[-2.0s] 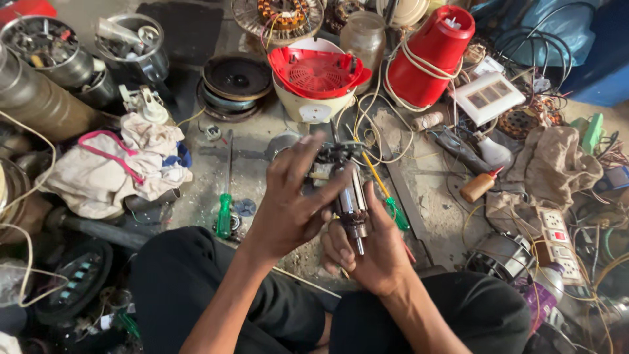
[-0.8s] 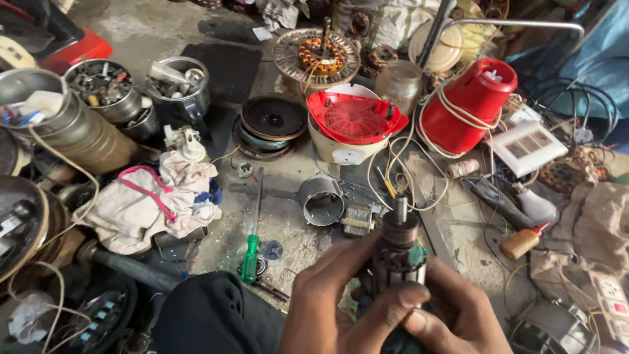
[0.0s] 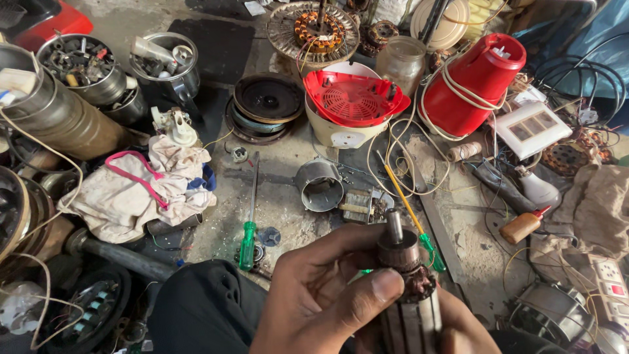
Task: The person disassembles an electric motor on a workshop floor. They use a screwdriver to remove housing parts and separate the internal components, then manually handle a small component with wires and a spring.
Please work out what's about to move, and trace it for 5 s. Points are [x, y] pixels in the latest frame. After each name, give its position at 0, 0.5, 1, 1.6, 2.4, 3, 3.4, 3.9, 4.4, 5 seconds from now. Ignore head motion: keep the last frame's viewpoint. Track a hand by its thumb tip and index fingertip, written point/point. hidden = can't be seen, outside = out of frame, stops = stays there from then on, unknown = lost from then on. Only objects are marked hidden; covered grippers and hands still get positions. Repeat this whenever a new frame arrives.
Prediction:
motor armature rotor: [409, 305] [412, 311] [419, 322] [409, 327] [418, 324] [429, 331] [427, 336] [451, 342] [458, 347] [452, 342]
left hand: [388, 279]/[406, 247] [402, 287]/[407, 246] [404, 295]/[414, 256] [405, 303]/[418, 264] [397, 289]/[413, 252] [399, 287]/[416, 255] [408, 304]/[419, 275] [413, 307]/[428, 271] [425, 308]/[439, 272] [426, 313]/[440, 287]
right hand: [418, 341]/[395, 270] [429, 333]/[397, 259] [465, 329]/[397, 276] outside/[402, 278] [463, 345]/[395, 291] [483, 337]/[396, 290] [482, 334]/[408, 303] [490, 320]/[443, 310] [495, 327]/[461, 316] [468, 327]/[411, 304]

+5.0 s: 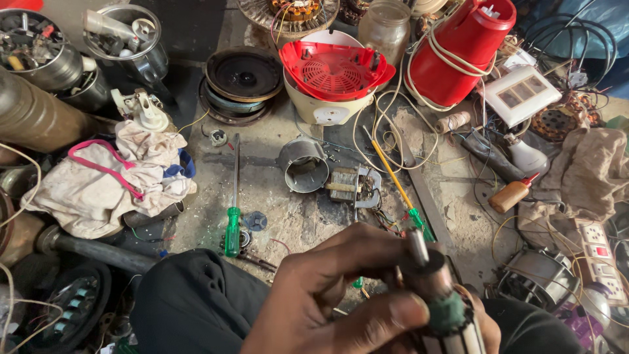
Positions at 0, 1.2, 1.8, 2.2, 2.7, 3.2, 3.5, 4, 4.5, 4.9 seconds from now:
motor armature rotor: [445, 323] [417, 308] [403, 309] [397, 300] [398, 299] [397, 301] [413, 302] [432, 306] [433, 314] [425, 324]
left hand: [415, 302]/[430, 270] [382, 272]/[390, 237] [394, 271]/[385, 237] [391, 253]/[377, 228] [392, 250]/[382, 229] [385, 252]/[374, 226] [358, 247]/[381, 227] [387, 256]/[390, 234] [393, 262]/[394, 237] [402, 300]/[394, 264]
right hand: [461, 304]/[403, 283] [467, 303]/[383, 268] [440, 320]/[376, 274] [432, 310]/[402, 273] [433, 306]/[404, 272] [429, 309]/[399, 270] [457, 295]/[379, 299] [463, 300]/[388, 280] [469, 307]/[401, 271] [482, 315]/[400, 263]

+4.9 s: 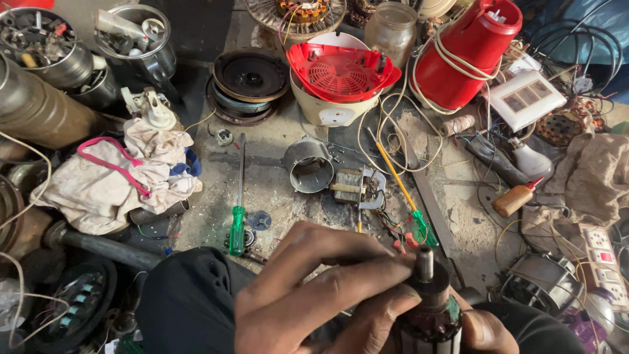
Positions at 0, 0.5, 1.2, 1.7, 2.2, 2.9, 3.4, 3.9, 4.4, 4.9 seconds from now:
motor armature rotor: [430, 325] [414, 323] [375, 236] [304, 244] [305, 243] [307, 241] [304, 252] [290, 246] stops
left hand: [410, 299]/[403, 263] [410, 321]/[401, 291] [318, 193]/[301, 199] [317, 245]/[305, 225] [288, 240]/[309, 224] [297, 242]/[310, 222] [319, 246]/[314, 239] [318, 269]/[320, 246] [318, 266]/[315, 263] [322, 270]/[321, 262]
right hand: [486, 316]/[404, 263] [453, 332]/[404, 283] [396, 221]/[353, 228] [324, 270]/[322, 243] [374, 267]/[375, 259] [361, 267]/[367, 257] [357, 261]/[364, 254] [353, 259]/[357, 250] [351, 260]/[358, 251] [351, 247]/[356, 242]

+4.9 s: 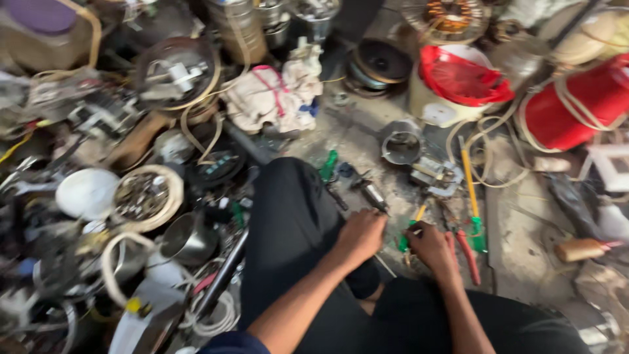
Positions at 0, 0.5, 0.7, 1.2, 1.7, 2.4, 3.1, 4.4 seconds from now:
steel mug with black handle: [188, 238] [188, 238] [188, 238] [189, 245] [200, 239] [192, 236] stops
left hand: [379, 230]/[381, 224] [389, 234]/[387, 224] [389, 234]/[388, 229] [197, 234]/[177, 224] [213, 266]/[214, 263] [179, 341]/[175, 342] outside [383, 214]/[379, 205]
right hand: [407, 231]/[411, 230] [403, 220]/[407, 221] [401, 218]/[404, 219] [399, 211]/[402, 212] [400, 211]/[403, 211] [399, 209]/[402, 208] [400, 212]/[402, 212] [394, 220]/[392, 216]

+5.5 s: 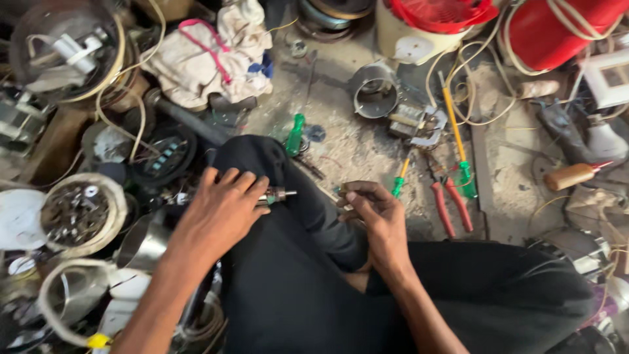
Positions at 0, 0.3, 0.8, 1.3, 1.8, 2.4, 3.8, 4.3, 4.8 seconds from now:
motor armature rotor: [258, 198] [261, 190] [269, 184] [266, 181] [266, 181] [274, 185] stops
small piece of sandpaper: [343, 190] [307, 187] [299, 176] [298, 169] [295, 164] [309, 173] [305, 173] [307, 174] [315, 173]
left hand: [265, 211]/[264, 178] [270, 204]/[269, 173] [282, 191]/[272, 171] [280, 188]/[275, 164] [271, 186]/[275, 165] [286, 189]/[287, 167] [285, 195]/[286, 167] [284, 197]/[285, 169] [279, 202]/[276, 168]
right hand: [353, 193]/[348, 187] [311, 196]/[313, 185] [301, 179]/[302, 175] [299, 171]/[301, 171] [297, 164]/[299, 165] [311, 175]/[314, 176] [307, 170]/[312, 170] [310, 175]/[315, 176] [318, 173]/[316, 173]

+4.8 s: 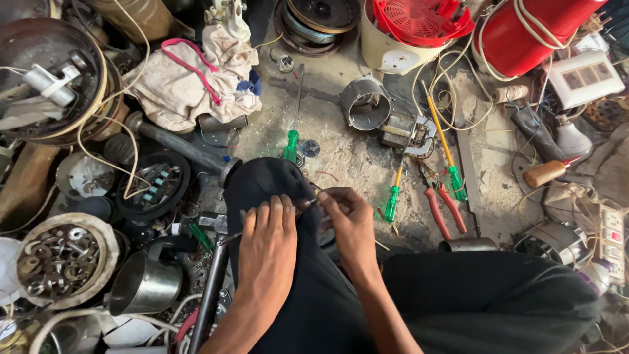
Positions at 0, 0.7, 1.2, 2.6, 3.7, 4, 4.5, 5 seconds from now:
small piece of sandpaper: [320, 196] [307, 200] [307, 200] [308, 203] [307, 207] [312, 203] [312, 205] [313, 219]
left hand: [288, 229]/[283, 194] [287, 225]/[292, 198] [289, 226]/[293, 201] [296, 241]/[295, 211] [294, 227]/[295, 197] stops
right hand: [324, 196]/[321, 195] [312, 200]/[314, 202] [314, 200]/[317, 202] [313, 203]/[316, 204] [312, 210]/[312, 207] [314, 203]/[316, 206] [314, 202]/[317, 205] [314, 216]/[315, 220]

